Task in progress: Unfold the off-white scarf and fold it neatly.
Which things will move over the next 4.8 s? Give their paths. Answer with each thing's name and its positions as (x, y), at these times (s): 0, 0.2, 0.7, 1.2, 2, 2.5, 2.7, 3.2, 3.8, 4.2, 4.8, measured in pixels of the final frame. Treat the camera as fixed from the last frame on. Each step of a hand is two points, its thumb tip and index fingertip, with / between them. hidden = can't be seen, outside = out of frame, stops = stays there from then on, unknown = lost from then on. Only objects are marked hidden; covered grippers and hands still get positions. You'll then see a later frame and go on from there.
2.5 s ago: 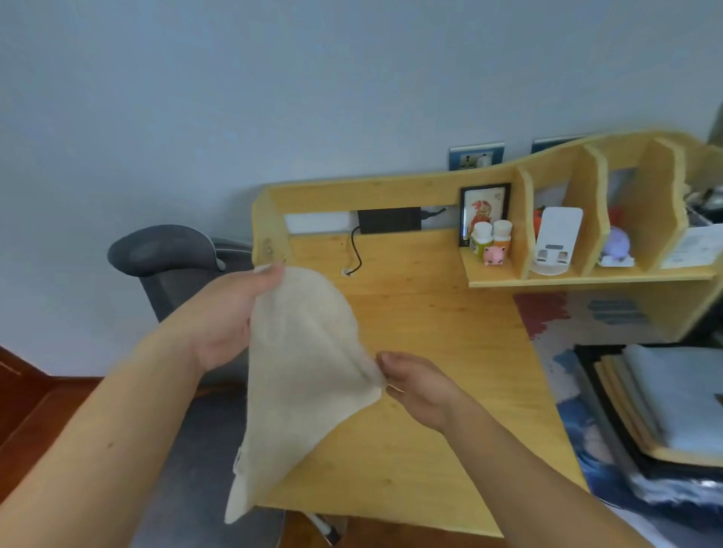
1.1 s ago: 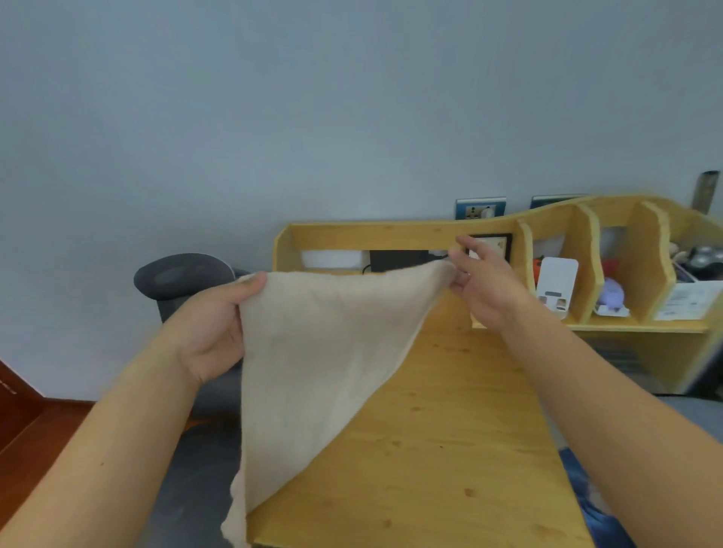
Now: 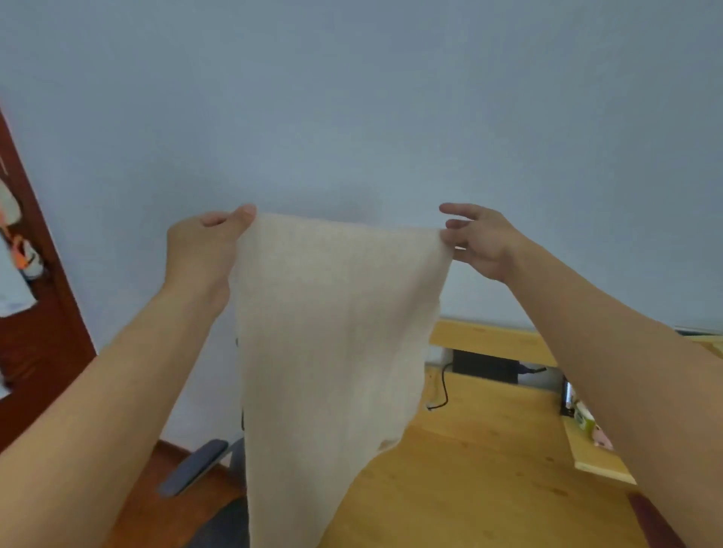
off-white fringed scarf: (330, 367) (284, 326) (258, 302) (378, 288) (488, 220) (497, 273) (498, 321) (494, 424) (493, 416) (485, 404) (488, 426)
left hand: (256, 205)/(247, 224) (177, 141)/(168, 139) (126, 107)/(117, 105) (290, 87)/(280, 85) outside (404, 111)/(411, 91) (415, 162)/(413, 150) (413, 282)/(408, 267) (406, 242)/(409, 244) (400, 250)/(399, 244) (406, 275)/(419, 282)
right hand: (445, 238)/(439, 210) (375, 180)/(372, 151) (354, 132)/(345, 113) (519, 115)/(495, 107) outside (643, 82)/(644, 90) (624, 138)/(649, 145) (599, 282)/(592, 283) (609, 251)/(628, 271) (606, 267)/(602, 249) (611, 302)/(616, 312)

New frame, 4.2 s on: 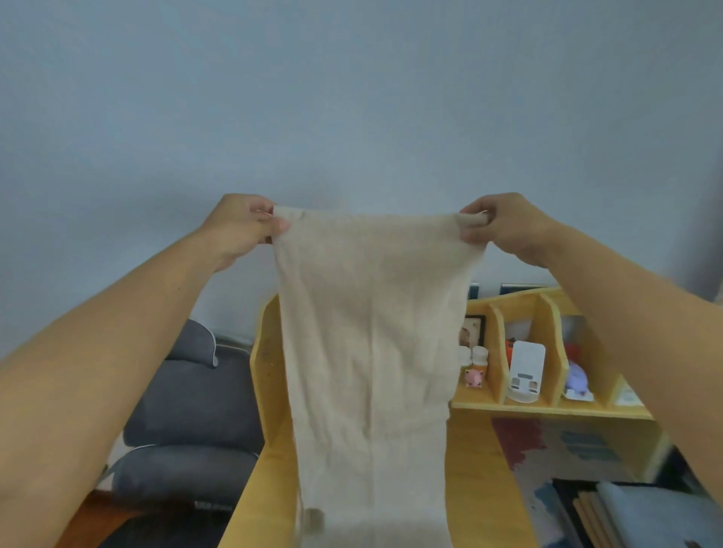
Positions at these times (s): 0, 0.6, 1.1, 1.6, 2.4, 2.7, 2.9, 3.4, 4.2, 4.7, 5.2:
off-white fringed scarf: (373, 367) (377, 387) (391, 380) (387, 313) (365, 237) (377, 268) (378, 318) (377, 273) (372, 260) (389, 193) (367, 306)
left hand: (285, 227)/(284, 221) (294, 253)/(308, 259) (314, 240)/(307, 261) (310, 154)/(311, 152) (301, 34)/(277, 8) (297, 78)/(283, 51) (309, 182)/(298, 166) (308, 134)/(300, 116) (295, 64)/(288, 48) outside (284, 146)/(291, 148)
right hand: (463, 237)/(460, 222) (468, 266)/(472, 274) (453, 232)/(456, 265) (471, 170)/(468, 161) (494, 50)/(512, 58) (486, 74)/(501, 85) (474, 177)/(483, 181) (499, 145)/(491, 137) (485, 46)/(505, 60) outside (449, 155)/(448, 169)

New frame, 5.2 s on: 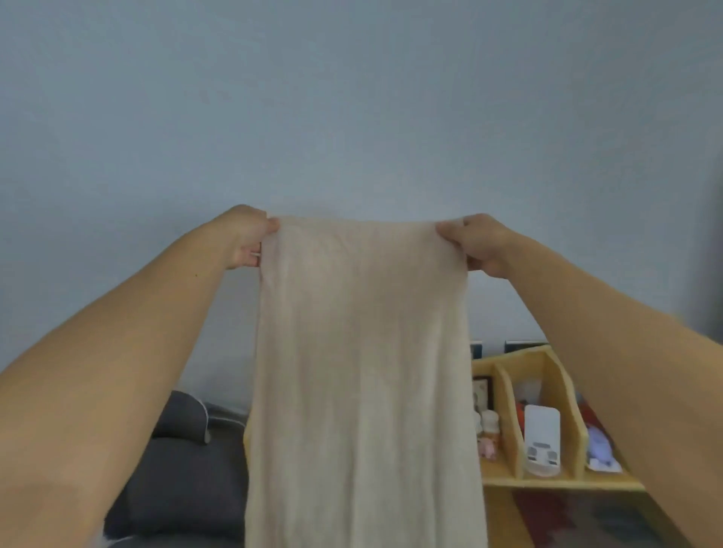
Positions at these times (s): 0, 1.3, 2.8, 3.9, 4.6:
off-white fringed scarf: (364, 384) outside outside outside outside
left hand: (277, 228)/(284, 229) outside outside outside outside
right hand: (436, 229)/(437, 242) outside outside outside outside

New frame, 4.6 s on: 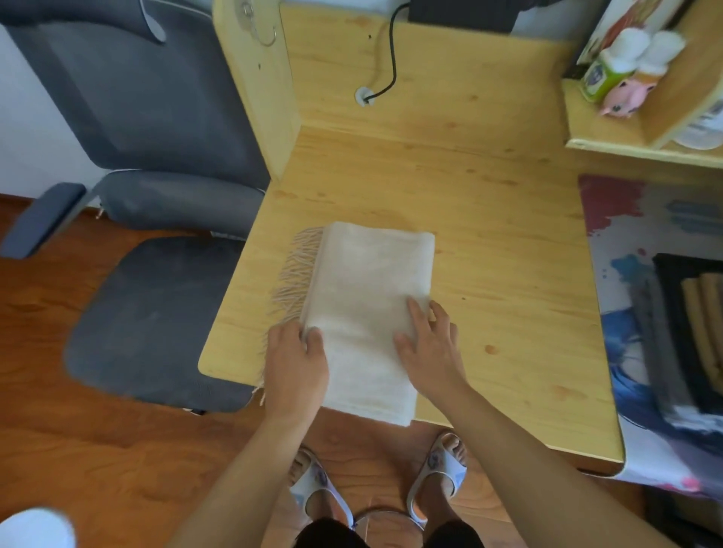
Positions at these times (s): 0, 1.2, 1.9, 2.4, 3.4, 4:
off-white fringed scarf: (364, 316) (356, 367) (360, 320) (359, 324) (548, 364) outside
left hand: (311, 328)/(313, 340) (291, 469)/(321, 440) (355, 326)/(352, 293) (373, 337)/(363, 299) (579, 302)/(546, 269) outside
right hand: (400, 331)/(412, 295) (431, 423)/(396, 390) (413, 310)/(418, 323) (384, 325)/(375, 291) (576, 270)/(574, 197) outside

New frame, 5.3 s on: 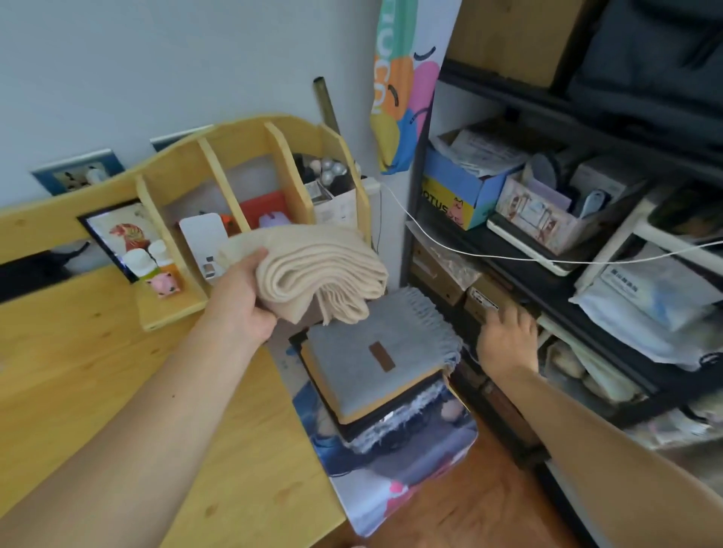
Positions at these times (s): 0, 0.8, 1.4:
off-white fringed scarf: (311, 271) (421, 268) (368, 330)
left hand: (278, 250)/(283, 251) (390, 252)/(380, 261) (345, 332)/(316, 305)
right hand: (492, 334)/(495, 312) (440, 297)/(443, 246) (414, 359)/(392, 326)

